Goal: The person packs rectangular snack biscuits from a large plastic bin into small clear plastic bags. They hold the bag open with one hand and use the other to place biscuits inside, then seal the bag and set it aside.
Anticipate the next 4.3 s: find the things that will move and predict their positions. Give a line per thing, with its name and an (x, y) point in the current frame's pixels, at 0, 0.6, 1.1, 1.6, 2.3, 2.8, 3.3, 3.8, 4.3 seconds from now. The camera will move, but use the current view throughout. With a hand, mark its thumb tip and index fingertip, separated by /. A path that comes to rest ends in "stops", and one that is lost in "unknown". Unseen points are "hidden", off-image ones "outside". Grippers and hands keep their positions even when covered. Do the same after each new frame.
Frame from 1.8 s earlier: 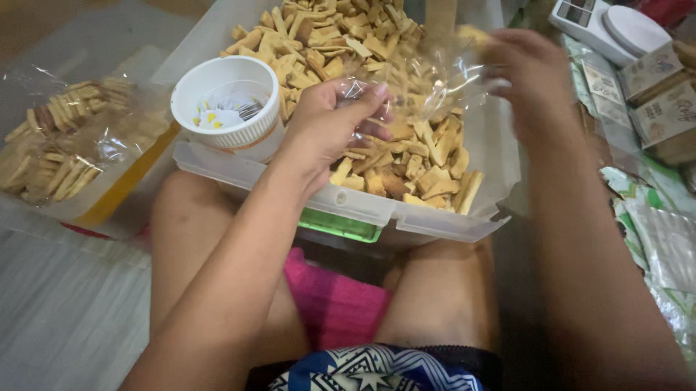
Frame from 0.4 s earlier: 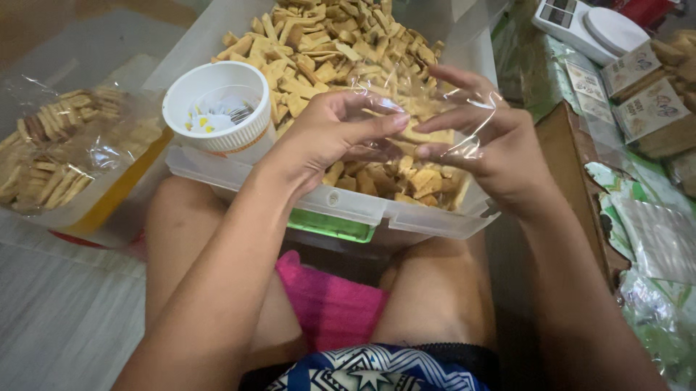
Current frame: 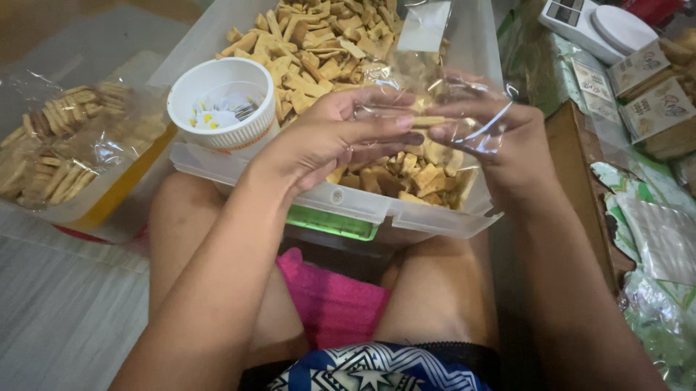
clear plastic bag: (433, 114) (437, 112) (431, 119) (438, 111) (409, 73) (399, 62) (406, 65) (413, 77) (415, 84)
rectangular biscuit: (426, 122) (414, 136) (408, 148) (398, 144) (390, 106) (379, 102) (385, 110) (394, 115) (393, 120)
rectangular biscuit: hidden hidden hidden hidden hidden (475, 60) (484, 70) (420, 99) (410, 105)
left hand: (400, 125)/(410, 108) (398, 126)/(413, 105) (399, 132)/(406, 111) (402, 129)/(407, 134) (378, 92)/(382, 99) (366, 83)/(374, 89) (372, 87)/(378, 89) (383, 97)/(392, 91) (383, 103)/(387, 102)
right hand: (435, 140)/(436, 115) (420, 152)/(416, 128) (419, 165)/(411, 141) (455, 171)/(447, 78) (448, 109)/(444, 103) (499, 70)/(495, 65) (503, 77)/(505, 61) (459, 106)/(460, 95) (430, 130)/(432, 99)

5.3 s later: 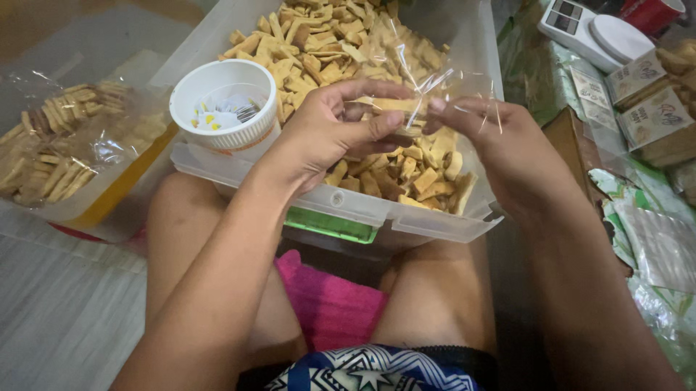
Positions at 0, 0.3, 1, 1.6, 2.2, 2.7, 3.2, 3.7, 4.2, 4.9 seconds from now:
clear plastic bag: (424, 87) (428, 82) (424, 89) (400, 61) (403, 64) (423, 89) (422, 96) (397, 70) (396, 68) (409, 77)
rectangular biscuit: (402, 130) (396, 122) (396, 128) (374, 102) (379, 103) (398, 131) (390, 141) (374, 116) (371, 111) (379, 119)
rectangular biscuit: (388, 105) (392, 100) (390, 108) (361, 84) (368, 84) (391, 113) (396, 128) (378, 103) (377, 98) (390, 105)
rectangular biscuit: hidden hidden hidden hidden (509, 83) (411, 99) (394, 113) (373, 89) (373, 84) (388, 100)
rectangular biscuit: hidden hidden hidden hidden hidden hidden hidden hidden (512, 80) (477, 76)
left hand: (395, 121)/(404, 96) (386, 109)/(398, 87) (387, 110)/(395, 104) (369, 87)/(375, 79) (370, 86)/(376, 79) (392, 113)/(396, 101) (394, 112)/(403, 110) (370, 88)/(377, 90) (366, 82)/(375, 86) (374, 87)/(377, 96)
right hand: (440, 111)/(431, 122) (436, 124)/(438, 101) (424, 133)/(429, 109) (431, 191)/(423, 173) (516, 101)/(519, 75) (432, 116)/(439, 90) (437, 128)/(430, 112) (429, 163)/(442, 153) (513, 97)/(512, 77) (497, 100)/(517, 68)

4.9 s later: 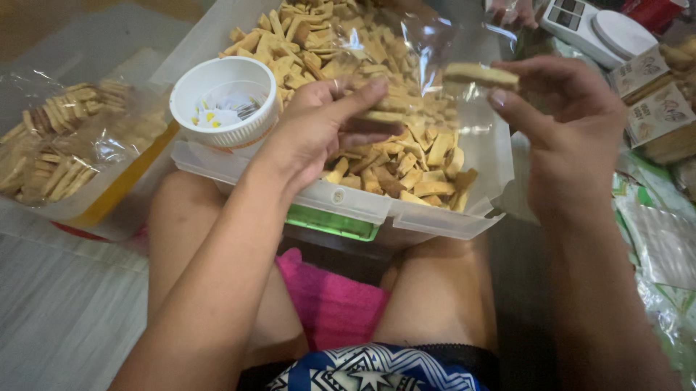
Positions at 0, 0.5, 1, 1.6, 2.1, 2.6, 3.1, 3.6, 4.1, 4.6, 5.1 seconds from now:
clear plastic bag: (413, 76) (430, 90) (450, 92) (445, 103) (416, 108) (412, 105) (412, 107) (425, 110) (424, 106) (427, 111) (413, 117)
rectangular biscuit: (383, 117) (396, 134) (406, 130) (405, 145) (380, 149) (374, 148) (375, 150) (381, 153) stops
rectangular biscuit: (394, 104) (402, 124) (411, 118) (408, 133) (382, 138) (374, 137) (376, 139) (383, 142) (379, 141) (383, 143) (382, 145)
rectangular biscuit: (391, 98) (403, 110) (414, 106) (411, 121) (384, 127) (375, 126) (377, 127) (385, 131) (381, 129) (385, 131) (384, 133)
rectangular biscuit: (481, 75) (424, 54) (447, 49) (436, 60) (400, 75) (387, 73) (391, 75) (399, 75) (390, 70) (399, 74) (405, 79)
rectangular biscuit: hidden hidden hidden hidden hidden hidden (463, 55) (507, 108) (516, 101) (474, 98) (410, 103)
left hand: (378, 85)/(381, 95) (399, 106)/(406, 101) (421, 82)/(431, 58) (432, 61)/(442, 65) (395, 73)/(404, 77) (381, 72)/(390, 80) (380, 71)/(389, 81) (385, 72)/(395, 82) (375, 69)/(389, 80) (384, 68)/(396, 80) (387, 71)/(395, 78)
right hand: (501, 99)/(521, 67) (438, 84)/(456, 61) (465, 81)/(489, 59) (457, 87)/(475, 65) (515, 73)/(511, 57) (413, 109)/(406, 95) (475, 63)/(462, 60) (508, 122)/(513, 101) (519, 121)/(522, 104) (489, 118)/(500, 93) (418, 125)/(443, 114)

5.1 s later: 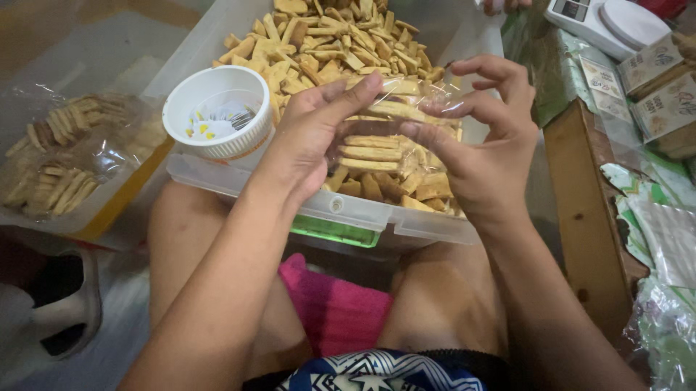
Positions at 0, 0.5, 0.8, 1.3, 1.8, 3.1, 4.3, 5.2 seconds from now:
clear plastic bag: (400, 125) (399, 126) (405, 114) (402, 113) (399, 114) (402, 122) (391, 105) (395, 113)
rectangular biscuit: (369, 165) (369, 166) (365, 157) (362, 157) (359, 157) (366, 161) (365, 147) (370, 154)
rectangular biscuit: (370, 154) (371, 155) (366, 145) (363, 146) (360, 145) (368, 150) (365, 136) (371, 142)
rectangular biscuit: (371, 142) (374, 143) (369, 134) (364, 134) (361, 134) (369, 139) (363, 125) (369, 130)
rectangular biscuit: (389, 87) (390, 89) (381, 79) (376, 80) (372, 79) (382, 83) (362, 70) (374, 74)
rectangular biscuit: (396, 111) (395, 107) (387, 98) (383, 97) (379, 96) (384, 101) (365, 86) (375, 90)
rectangular biscuit: hidden hidden hidden hidden hidden (381, 115) (376, 99) (384, 104)
left hand: (369, 80)/(381, 85) (380, 84)/(390, 86) (368, 79)/(378, 86) (362, 79)/(372, 86) (359, 77)/(370, 85) (360, 78)/(379, 96) (366, 98)/(367, 81) (373, 102)/(378, 83)
right hand: (406, 132)/(430, 120) (399, 126)/(425, 114) (457, 109)/(478, 76) (416, 140)/(430, 127) (442, 109)/(444, 83) (395, 134)/(416, 122) (437, 185)/(443, 171) (486, 114)/(501, 96)

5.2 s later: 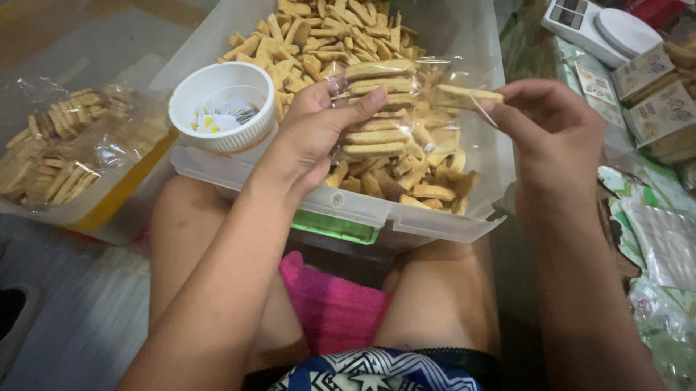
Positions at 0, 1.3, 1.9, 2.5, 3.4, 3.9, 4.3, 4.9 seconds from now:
clear plastic bag: (400, 109) (399, 113) (389, 101) (381, 90) (378, 87) (378, 87) (381, 89) (387, 87)
rectangular biscuit: (374, 149) (371, 153) (365, 141) (356, 134) stops
rectangular biscuit: (375, 137) (373, 141) (365, 130) (357, 122) stops
rectangular biscuit: (374, 125) (371, 130) (363, 118) (354, 112) stops
rectangular biscuit: (380, 70) (381, 74) (364, 62) (349, 56) (346, 56) (345, 54) (347, 56) (353, 53)
rectangular biscuit: (381, 86) (382, 90) (367, 78) (354, 72) (351, 72) (349, 69) (351, 71) (358, 67)
rectangular biscuit: (389, 100) (393, 105) (383, 91) (368, 83) (367, 84) (365, 80) (366, 82) (374, 79)
rectangular biscuit: (470, 97) (393, 119) (370, 105) (362, 98) stops
left hand: (379, 97)/(383, 79) (383, 99)/(387, 85) (368, 86)/(371, 74) (357, 78)/(356, 62) (353, 76)/(353, 60) (352, 75)/(352, 59) (354, 74)/(357, 62) (361, 75)/(360, 58)
right hand: (489, 111)/(504, 93) (423, 138)/(432, 120) (492, 100)/(497, 84) (421, 129)/(419, 112) (444, 129)/(439, 124) (422, 150)/(414, 134) (453, 116)/(451, 103) (418, 82)/(426, 89)

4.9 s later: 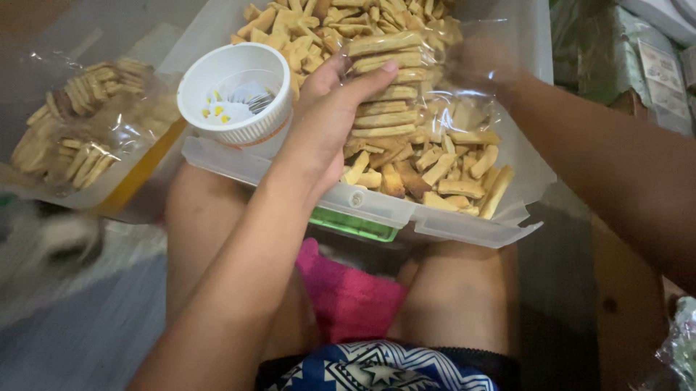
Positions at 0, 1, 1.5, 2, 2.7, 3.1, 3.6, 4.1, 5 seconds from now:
clear plastic bag: (419, 85) (430, 105) (433, 114) (431, 115) (425, 129) (421, 138) (419, 141) (416, 138) (413, 137)
rectangular biscuit: (383, 131) (385, 147) (389, 156) (382, 155) (387, 170) (382, 170) hidden hidden hidden
rectangular biscuit: (384, 119) (388, 135) (393, 143) (386, 142) (391, 157) (386, 159) hidden hidden hidden
rectangular biscuit: (382, 108) (386, 122) (391, 130) (386, 130) (391, 145) (386, 146) hidden hidden hidden
rectangular biscuit: (383, 45) (395, 58) (403, 67) (402, 65) (413, 80) (413, 86) (409, 87) stops
rectangular biscuit: (387, 61) (398, 77) (401, 84) (400, 83) (412, 97) (409, 101) (403, 103) stops
rectangular biscuit: (405, 75) (413, 92) (416, 104) (412, 104) (418, 122) (401, 122) hidden hidden hidden
rectangular biscuit: (391, 93) (399, 108) (404, 119) (399, 119) (406, 135) (393, 134) hidden hidden hidden
thin rectangular biscuit: hidden (483, 88) (467, 94) (457, 100) (439, 111) (420, 121) (407, 120) stops
left hand: (391, 71)/(390, 49) (397, 83)/(406, 66) (407, 93)/(413, 79) (402, 89)/(410, 74) (413, 105)/(427, 98) (379, 50)/(388, 105) (369, 50)/(371, 120) stops
right hand: (449, 69)/(458, 76) (509, 104)/(525, 85) (499, 109)/(518, 94) (490, 118)/(506, 96) (465, 127)/(481, 109) (449, 141)/(459, 122) (436, 144)/(448, 123) (437, 140)/(448, 126) (430, 141)/(434, 122)

